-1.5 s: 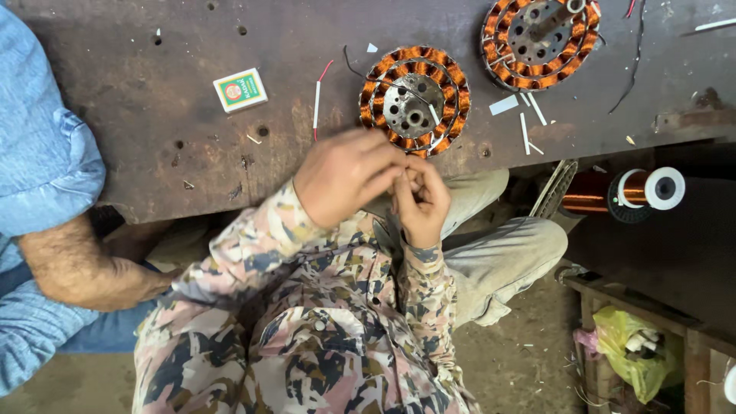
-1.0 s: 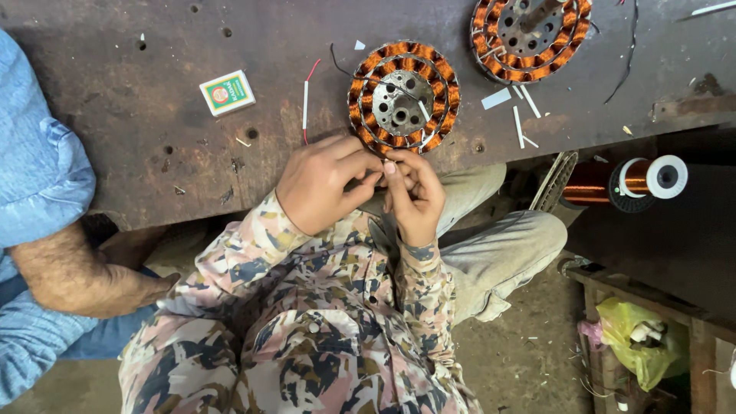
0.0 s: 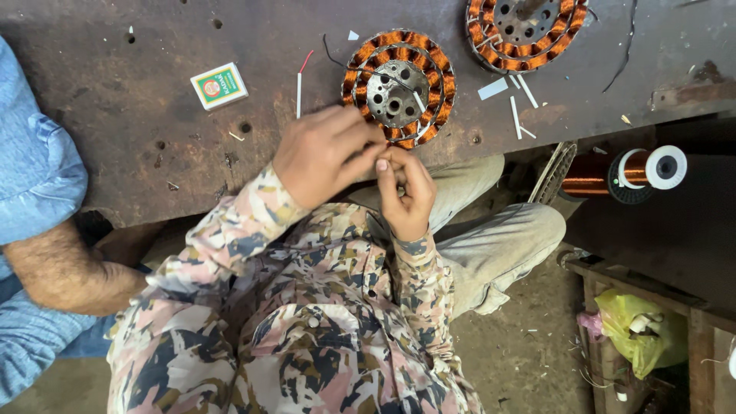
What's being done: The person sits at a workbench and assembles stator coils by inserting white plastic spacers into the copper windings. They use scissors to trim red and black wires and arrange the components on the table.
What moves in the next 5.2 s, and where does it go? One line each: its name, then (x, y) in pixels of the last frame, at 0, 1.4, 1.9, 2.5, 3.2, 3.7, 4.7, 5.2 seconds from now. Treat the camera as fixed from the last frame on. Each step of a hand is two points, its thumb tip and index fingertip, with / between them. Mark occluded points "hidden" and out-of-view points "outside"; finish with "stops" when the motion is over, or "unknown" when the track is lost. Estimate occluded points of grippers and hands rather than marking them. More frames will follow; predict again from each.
left hand: (377, 151)/(370, 141) (377, 168)/(374, 152) (377, 158)/(370, 148) (372, 169)/(367, 162) (376, 160)/(370, 150) (373, 163)/(367, 155) (359, 159)/(359, 149) (358, 158)/(359, 148)
right hand: (385, 164)/(387, 153) (387, 168)/(387, 159) (388, 167)/(386, 161) (387, 167)/(385, 161) (390, 168)/(388, 162) (390, 168)/(388, 163) (367, 161)/(367, 148) (404, 295)/(420, 274)

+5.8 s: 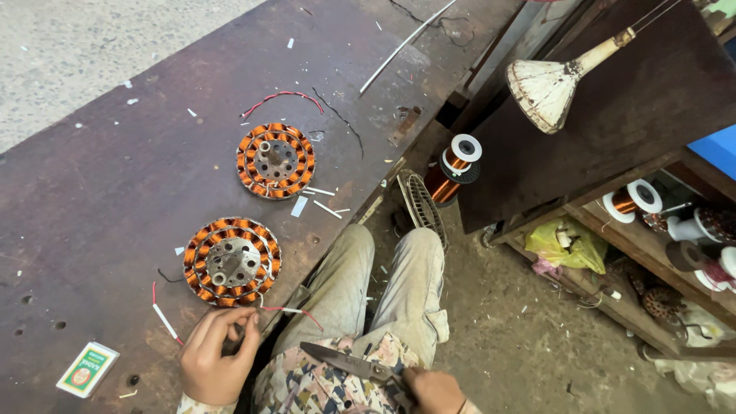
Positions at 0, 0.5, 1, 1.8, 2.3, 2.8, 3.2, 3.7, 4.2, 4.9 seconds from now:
metal scissors: (362, 369) (347, 379) (347, 362) (342, 361) (343, 359) (342, 359) (342, 359) (340, 357) (336, 364) (329, 369)
left hand: (253, 318)/(247, 308) (260, 320)/(254, 316) (266, 325)/(260, 319) (267, 326)/(259, 324) (268, 328)/(263, 322) (266, 329)/(262, 322) (266, 330)/(263, 324) (265, 326)/(259, 321) (264, 331)/(260, 323) (257, 315)/(253, 306)
right hand: (410, 398)/(404, 380) outside/(382, 407) (373, 411)/(383, 392) (359, 411)/(377, 388) (360, 408)/(382, 385) (358, 411)/(377, 384) (357, 408)/(377, 384) (356, 410)/(375, 388) (354, 411)/(374, 391) (381, 362)/(374, 339)

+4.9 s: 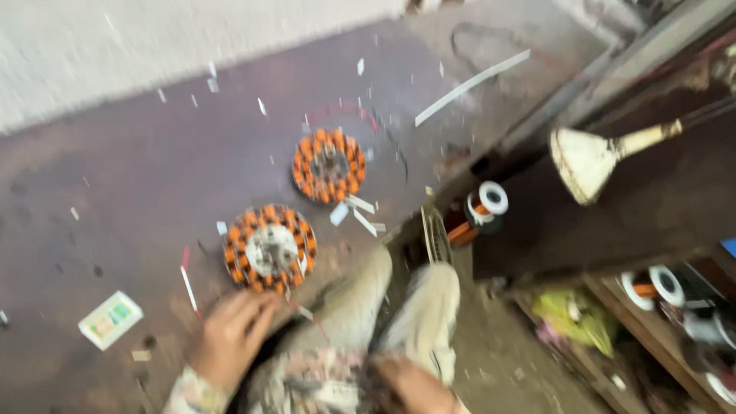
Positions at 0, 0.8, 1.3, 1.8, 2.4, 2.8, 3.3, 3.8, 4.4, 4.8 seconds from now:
red wire with white sleeve: (306, 313) (314, 307) (325, 303) (315, 299) (317, 314) (317, 305) (325, 304) (320, 306) (316, 304) (317, 301)
left hand: (274, 308)/(273, 297) (278, 301)/(274, 295) (278, 306)/(294, 285) (278, 309)/(293, 292) (292, 308)/(296, 300) (294, 305)/(296, 299) (299, 307)/(299, 300) (299, 306)/(297, 299) (299, 304)/(299, 295) (287, 294)/(295, 284)
right hand: (375, 388)/(373, 362) (312, 318)/(316, 303) (320, 306)/(318, 293) (314, 300)/(318, 293) (314, 316)/(320, 308) (317, 304)/(322, 299) (324, 305)/(328, 300) (313, 307)/(315, 298) (324, 308)/(329, 304) (327, 307)/(334, 306)

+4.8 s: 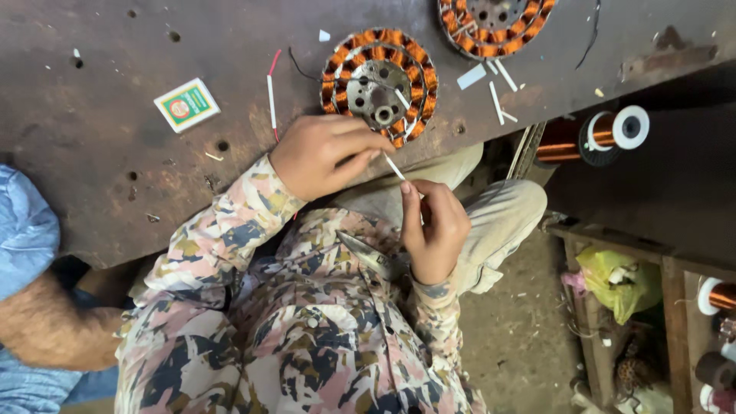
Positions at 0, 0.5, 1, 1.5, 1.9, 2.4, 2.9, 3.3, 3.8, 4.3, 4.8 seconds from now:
copper-wound stator with shaft: (378, 89) (378, 89) (379, 88) (379, 90) (379, 90) (379, 88) (378, 89) (377, 89) (377, 90) (381, 93) (394, 90)
red wire with white sleeve: (400, 175) (400, 172) (417, 211) (386, 220) (381, 219) (400, 211) (371, 201) (381, 191) (374, 150) (404, 123) (412, 125)
left hand: (371, 153)/(384, 147) (370, 146)/(382, 127) (378, 141)/(386, 129) (373, 135)/(380, 121) (373, 133)/(373, 121) (374, 135)/(374, 120) (369, 129)/(371, 114) (362, 120)/(362, 109) (357, 114)/(360, 106) (351, 150)/(355, 134) (367, 164)/(373, 144)
right hand: (406, 184)/(414, 187) (403, 183)/(412, 180) (418, 246)/(407, 233) (404, 193)/(408, 189) (391, 191)/(394, 194) (406, 180)/(404, 188) (390, 163)/(397, 168) (417, 146)/(418, 139) (380, 121)/(393, 110) (389, 119)/(401, 120) (411, 123)/(413, 124)

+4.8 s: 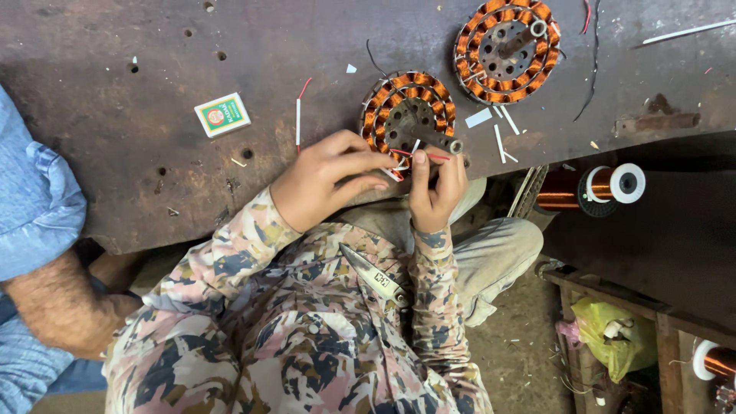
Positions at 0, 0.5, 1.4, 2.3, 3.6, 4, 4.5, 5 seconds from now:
copper-wound stator with shaft: (408, 122) (409, 124) (397, 123) (391, 123) (396, 120) (396, 115) (400, 111) (407, 116)
red wire with white sleeve: (421, 155) (434, 153) (429, 151) (418, 146) (426, 146) (390, 164) (415, 154) (436, 154)
left hand: (376, 186)/(384, 168) (369, 168)/(369, 162) (364, 160)/(352, 159) (348, 154)/(339, 150) (363, 171)/(354, 171) (333, 147)/(334, 141) (328, 155)/(328, 153) (350, 161)/(332, 161)
right hand: (420, 154)/(422, 155) (456, 154)/(453, 150) (460, 152)/(454, 153) (438, 144)/(433, 147) (443, 147)/(442, 154) (407, 176)/(410, 186) (441, 168)/(446, 166) (468, 173)/(471, 173)

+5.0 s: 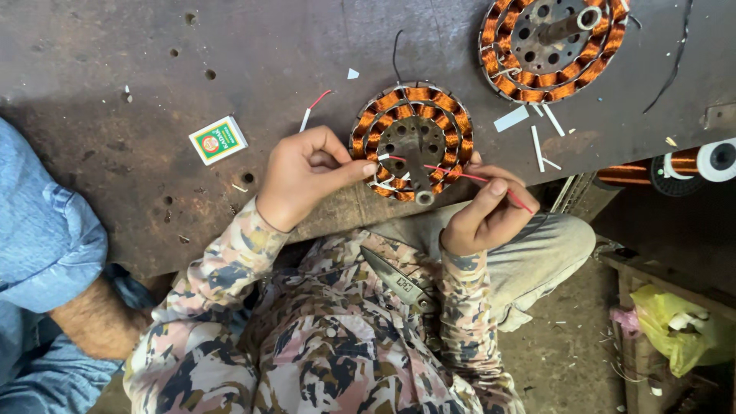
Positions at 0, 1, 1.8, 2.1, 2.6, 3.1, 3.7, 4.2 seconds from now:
red wire with white sleeve: (453, 173) (477, 144) (447, 155) (456, 173) stops
red wire with white sleeve: (305, 122) hidden (312, 110) (346, 212) (391, 284) (439, 359) (428, 345) hidden
left hand: (363, 170)/(344, 170) (368, 126)/(362, 95) (308, 127)/(307, 104) (344, 234)/(350, 219) outside (437, 392)/(421, 411) (415, 396)/(418, 395) outside
right hand: (498, 183)/(502, 182) (542, 153)/(535, 147) (478, 226)/(477, 219) (422, 266)/(420, 251) (462, 404)/(440, 383) outside outside (448, 364)/(456, 333)

